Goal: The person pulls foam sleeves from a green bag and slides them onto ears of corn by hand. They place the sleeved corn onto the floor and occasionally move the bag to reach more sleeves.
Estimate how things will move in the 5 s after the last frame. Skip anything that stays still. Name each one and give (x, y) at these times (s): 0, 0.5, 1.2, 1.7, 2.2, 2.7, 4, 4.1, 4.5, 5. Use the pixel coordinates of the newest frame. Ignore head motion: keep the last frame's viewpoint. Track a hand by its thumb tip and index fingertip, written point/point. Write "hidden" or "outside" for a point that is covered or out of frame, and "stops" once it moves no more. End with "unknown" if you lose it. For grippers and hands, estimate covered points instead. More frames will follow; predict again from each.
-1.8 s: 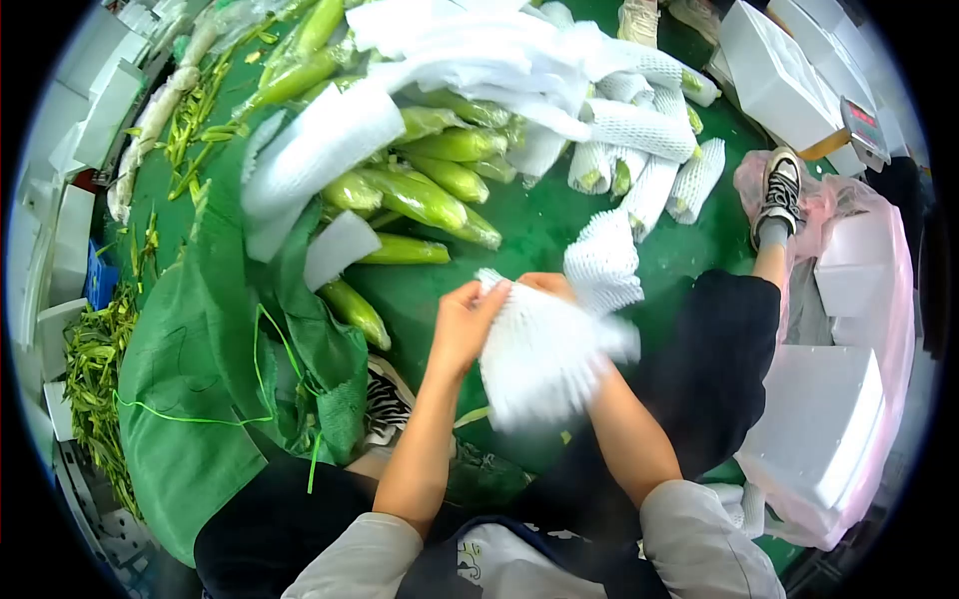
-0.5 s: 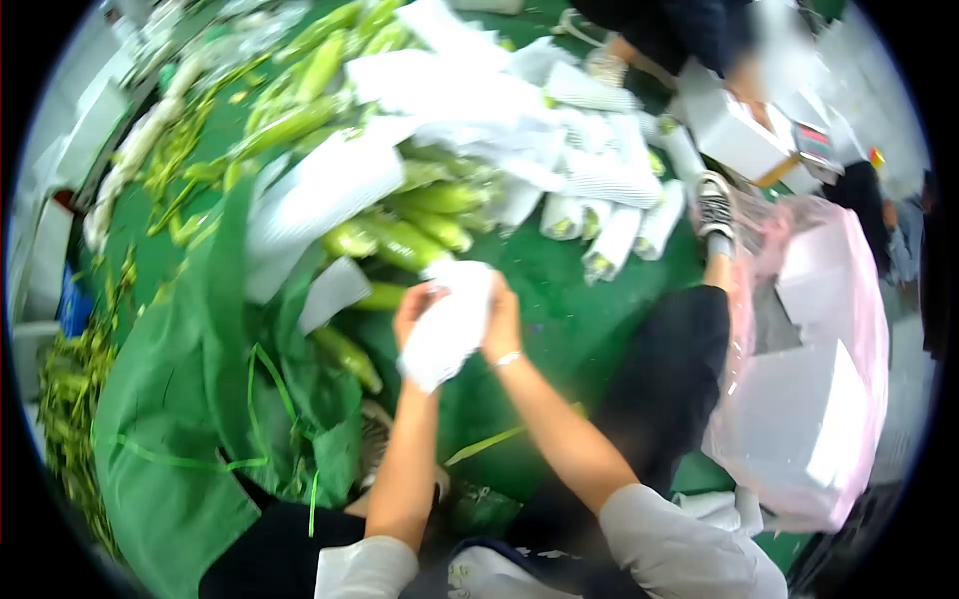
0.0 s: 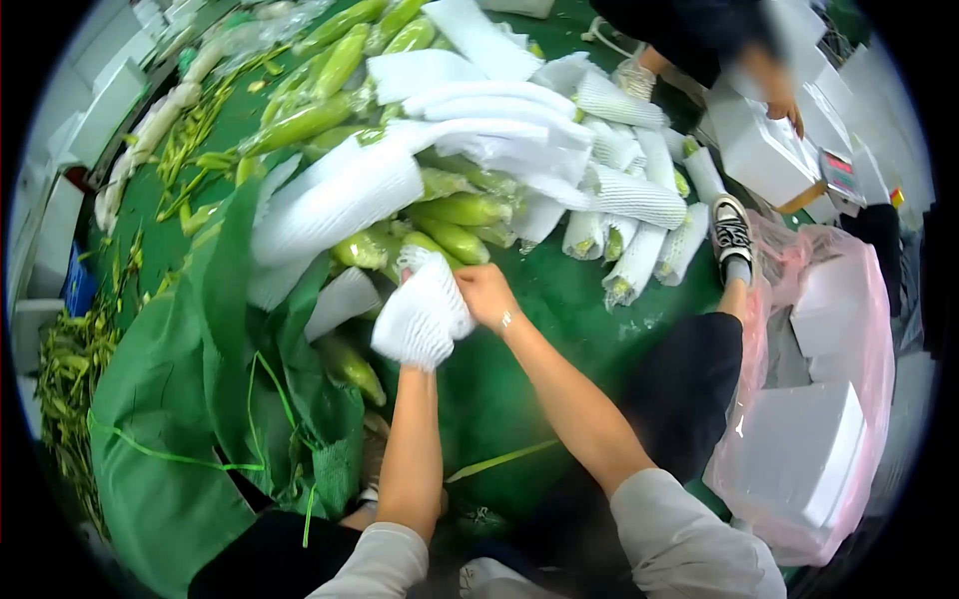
green woven bag: (202, 419) (202, 419) (202, 419) (202, 419) (202, 419) (202, 419) (195, 394) (183, 405) (196, 428) (196, 428)
white foam sleeve: (421, 314) (458, 401) (662, 312) stops
white foam sleeve: hidden hidden hidden (515, 337) (472, 301) (442, 312) (639, 195) stops
white foam sleeve: hidden hidden hidden hidden hidden hidden (530, 253) (521, 333) (466, 385) (382, 373)
ear of corn: (450, 274) (450, 274) (450, 274) (450, 274) (429, 260) hidden hidden hidden hidden hidden
left hand: (453, 290)/(442, 280) (440, 398)/(447, 388) (423, 284)/(422, 284) (478, 309)/(483, 305) (465, 287)/(456, 297) (441, 312)/(461, 295) (309, 365)/(313, 355) (286, 379)/(286, 371) (402, 349)/(400, 346) (344, 365)/(344, 383)
right hand: (449, 279)/(454, 282) (466, 363)/(475, 370) (445, 214)/(468, 200) (491, 308)/(494, 304) (481, 289)/(480, 299) (479, 272)/(478, 285) (554, 267)/(543, 252) (545, 300)/(540, 280) (412, 353)/(406, 345) (361, 368)/(363, 365)

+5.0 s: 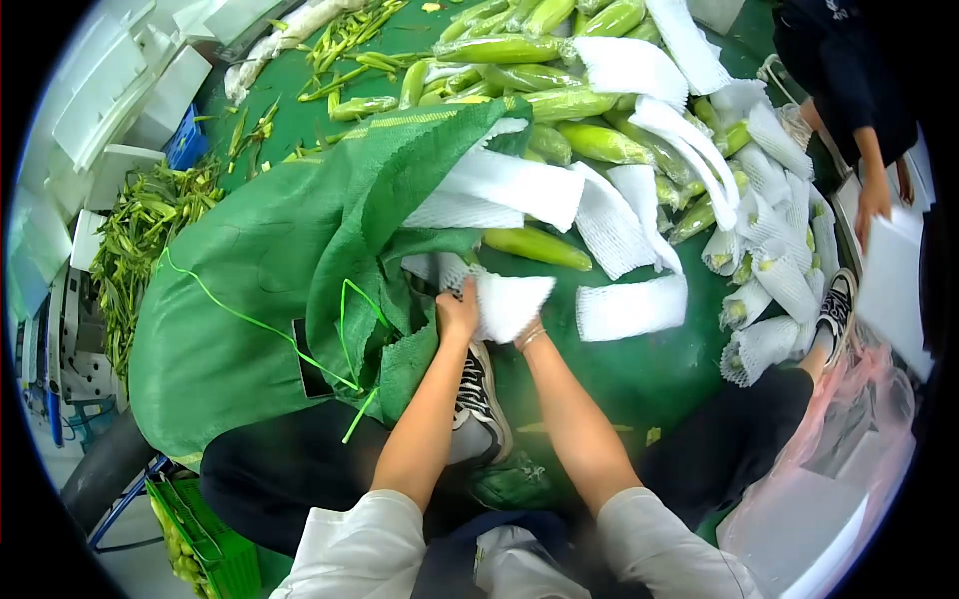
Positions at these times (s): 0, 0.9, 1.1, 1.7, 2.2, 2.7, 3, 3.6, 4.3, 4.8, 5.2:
white foam sleeve: (506, 304) (534, 311) (678, 304) hidden hidden hidden hidden hidden hidden hidden hidden
white foam sleeve: (631, 307) (631, 307) (643, 307) (670, 306) (531, 236) (501, 377) (548, 304) (783, 255) (786, 306) stops
white foam sleeve: (608, 222) (608, 222) (608, 222) (608, 222) (608, 222) (608, 222) (608, 222) (608, 222) (620, 274) (612, 152) (584, 363)
ear of corn: (501, 293) (535, 300) (705, 288) hidden hidden hidden hidden hidden hidden hidden hidden
ear of corn: (535, 247) (535, 247) (535, 247) (535, 247) (553, 268) (572, 292) (665, 271) (781, 241) (786, 300) stops
left hand: (473, 284)/(463, 302) (527, 320)/(525, 317) (617, 293)/(608, 308) (576, 304)/(578, 313) (521, 250)/(523, 236) (573, 305)/(573, 292) (546, 291)/(548, 281) (690, 234)/(677, 228) (644, 238)/(640, 229) (587, 140)/(598, 133) (580, 311)/(601, 306)
right hand: (491, 293)/(490, 290) (562, 314)/(553, 327) (661, 305)/(640, 291) (694, 303)/(700, 304) (572, 221)/(570, 233) (571, 316)/(573, 316) (589, 270)/(585, 278) (743, 251)/(724, 248) (680, 223)/(677, 213) (629, 137)/(641, 148) (636, 302)/(642, 311)

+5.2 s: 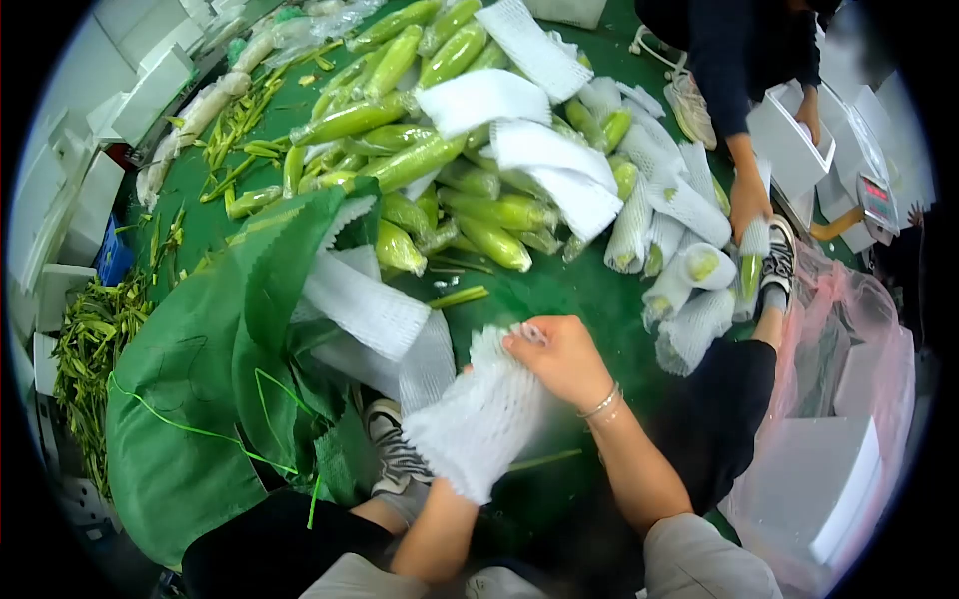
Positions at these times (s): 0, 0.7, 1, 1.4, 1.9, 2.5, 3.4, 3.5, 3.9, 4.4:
white foam sleeve: (479, 415) (710, 249) (741, 214) hidden hidden hidden hidden hidden hidden hidden
white foam sleeve: (577, 199) (577, 199) (580, 202) (589, 248) (618, 210) (510, 391) hidden hidden hidden hidden
white foam sleeve: hidden hidden hidden hidden hidden (526, 144) (526, 144) (526, 144) (542, 344) (521, 313)
white foam sleeve: hidden hidden hidden hidden hidden (565, 197) (565, 197) (565, 197) (573, 384) (547, 440)
left hand: (473, 361)/(491, 352) (626, 231)/(619, 249) (579, 268)/(583, 283) (619, 267)/(623, 266) (596, 222)/(586, 213) (559, 365)/(581, 361) (609, 256)/(608, 264) (583, 268)/(586, 277) (510, 276)/(514, 271) (497, 255)/(505, 246)
right hand: (512, 345)/(526, 349) (669, 242)/(641, 235) (611, 159)/(605, 174) (637, 271)/(630, 264) (607, 247)/(607, 244) (597, 356)/(588, 359) (656, 174)/(633, 181) (594, 109)/(597, 127) (532, 266)/(532, 252) (513, 249)/(511, 246)

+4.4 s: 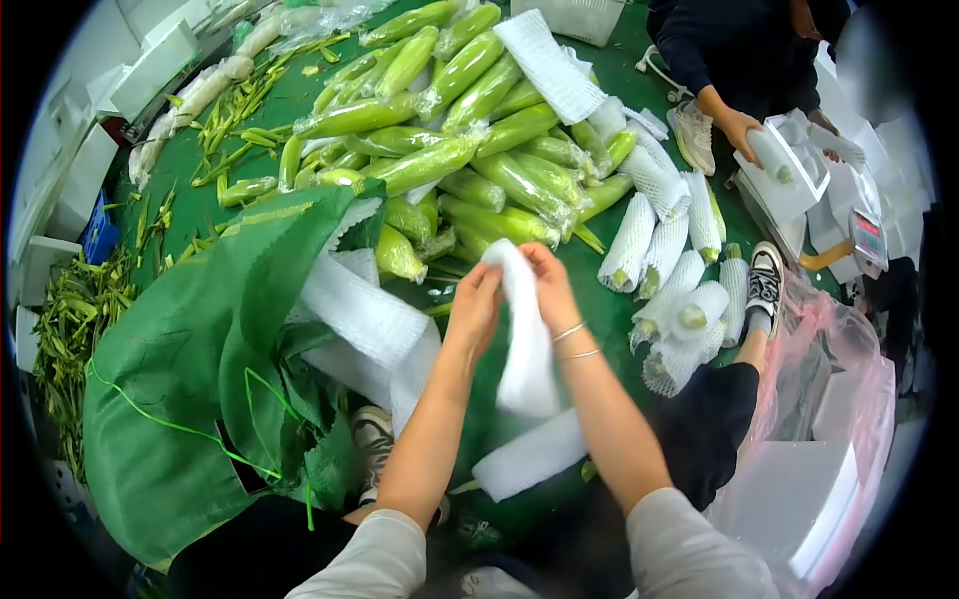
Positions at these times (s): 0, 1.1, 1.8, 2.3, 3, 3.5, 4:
white foam sleeve: (521, 329) (539, 416) (700, 249) stops
white foam sleeve: (530, 455) (530, 455) (530, 455) (484, 348) (484, 249) (561, 302) (491, 296)
left hand: (503, 270)/(510, 261) (506, 365)/(523, 367) (615, 272)/(613, 281) (513, 304)/(530, 301) (480, 260)/(471, 260) (533, 293)/(533, 304) (503, 286)/(512, 284)
right hand: (517, 265)/(515, 262) (541, 345)/(541, 351) (625, 358)/(620, 360) (525, 298)/(531, 290) (514, 262)/(507, 279) (587, 288)/(569, 291) (538, 300)/(534, 305)

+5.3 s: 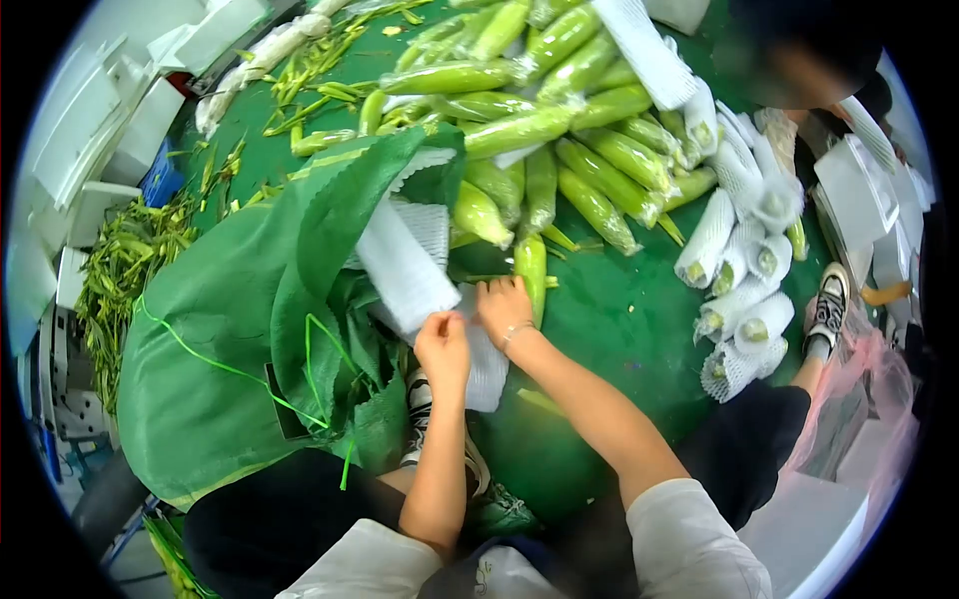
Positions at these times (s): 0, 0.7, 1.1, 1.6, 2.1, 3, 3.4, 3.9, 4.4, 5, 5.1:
white foam sleeve: (482, 352) (509, 327) (513, 409) (619, 360) (611, 363) hidden hidden hidden hidden hidden hidden
white foam sleeve: (405, 267) (405, 267) (405, 267) (405, 267) (405, 267) (502, 324) (635, 227) (553, 274) (601, 328) (696, 355) (747, 294)
ear of corn: (530, 274) (530, 274) (556, 303) (585, 336) (610, 367) hidden hidden hidden hidden hidden hidden
ear of corn: (596, 210) (596, 210) (596, 210) (596, 210) (596, 210) (596, 210) (596, 210) (603, 221) (613, 349) (719, 368) (785, 286)
left hand: (451, 321)/(455, 317) (501, 295)/(498, 295) (512, 352)/(536, 353) (585, 361)/(592, 371) (585, 340)/(586, 347) (539, 296)/(557, 291) (614, 216)/(613, 211) (584, 244)/(601, 249) (584, 321)/(595, 319) (652, 317)/(644, 330) (687, 269)/(673, 277)
right hand: (479, 310)/(486, 288) (565, 307)/(556, 302) (595, 348)/(594, 356) (630, 362)/(619, 359) (620, 358)/(607, 356) (566, 308)/(554, 299) (655, 224)/(653, 228) (618, 264)/(619, 276) (632, 312)/(624, 323) (691, 341)/(667, 331) (728, 306)/(709, 290)

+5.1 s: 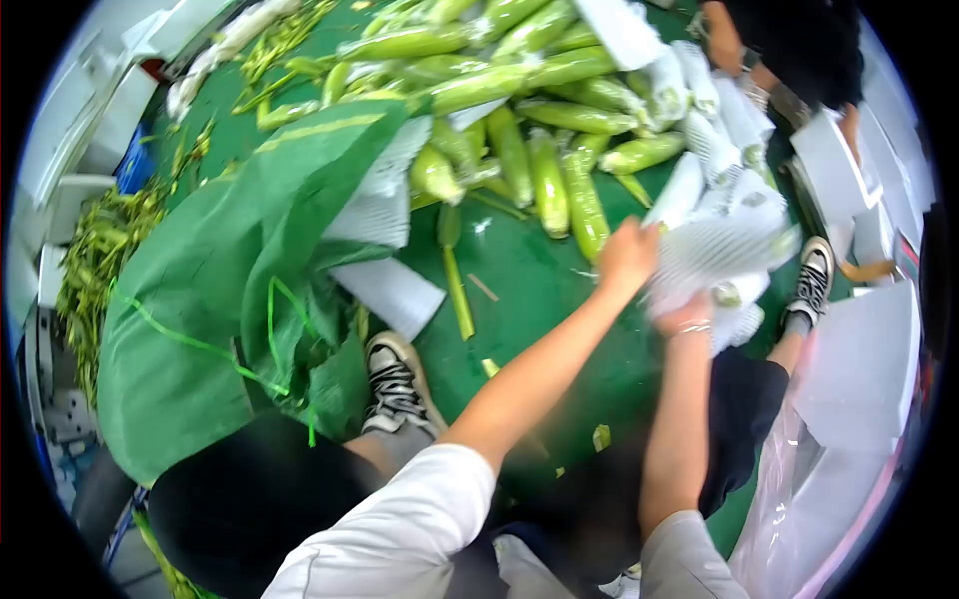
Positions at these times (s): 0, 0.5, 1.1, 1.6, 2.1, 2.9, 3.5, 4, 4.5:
white foam sleeve: (716, 255) (709, 204) (709, 204) hidden hidden hidden hidden hidden hidden
white foam sleeve: (390, 294) (385, 289) (655, 267) (593, 313) (679, 352) (598, 351) (588, 320) (699, 154) (699, 154)
white foam sleeve: hidden (383, 189) (383, 189) (383, 189) (383, 189) (383, 189) (383, 189) (383, 189) (489, 280)
ear of corn: (586, 213) (586, 213) (586, 213) (599, 216) (607, 282) (597, 267) (592, 320) hidden hidden
left hand: (651, 227)/(636, 235) (392, 298)/(391, 293) (614, 228)/(621, 231) (591, 252)/(605, 273) (632, 299)/(642, 312) (591, 271)/(576, 299) (543, 272)/(540, 289) (551, 217)/(551, 214) (553, 261)/(541, 244)
right hand: (696, 267)/(675, 249) (410, 302)/(436, 287) (640, 235)/(637, 223) (615, 273)/(612, 272) (634, 273)/(615, 280) (616, 247)/(606, 279) (591, 304)/(587, 297) (513, 179)/(509, 180) (548, 257)/(545, 253)

